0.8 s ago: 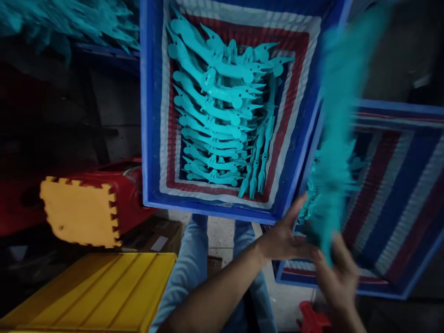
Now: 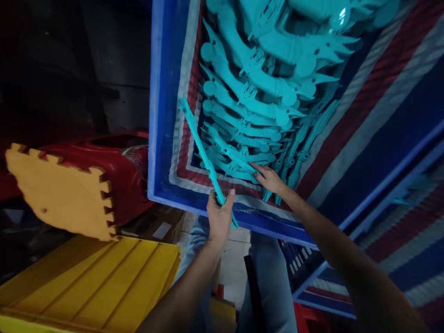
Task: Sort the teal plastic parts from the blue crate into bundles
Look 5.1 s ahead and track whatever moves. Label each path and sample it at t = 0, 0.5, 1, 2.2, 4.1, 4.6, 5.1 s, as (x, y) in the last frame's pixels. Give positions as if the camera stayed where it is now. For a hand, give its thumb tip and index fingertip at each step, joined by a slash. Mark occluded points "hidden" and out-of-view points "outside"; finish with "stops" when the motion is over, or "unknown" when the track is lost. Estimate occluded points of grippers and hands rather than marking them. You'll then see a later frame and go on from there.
bundle of teal plastic parts: (207, 162) (324, 206) outside (249, 194) hidden (38, 175) outside
teal plastic part: (232, 154) (338, 198) outside (267, 192) hidden hidden hidden
teal plastic part: hidden hidden hidden hidden (230, 167) (263, 163) (262, 199)
left hand: (234, 190)/(229, 191) (374, 258)/(340, 228) outside (284, 232)/(263, 210) unknown
right hand: (255, 175)/(250, 162) (376, 272)/(353, 237) outside (276, 218)/(270, 187) (247, 171)/(246, 168) (272, 205)/(270, 193) (268, 225)/(258, 204)

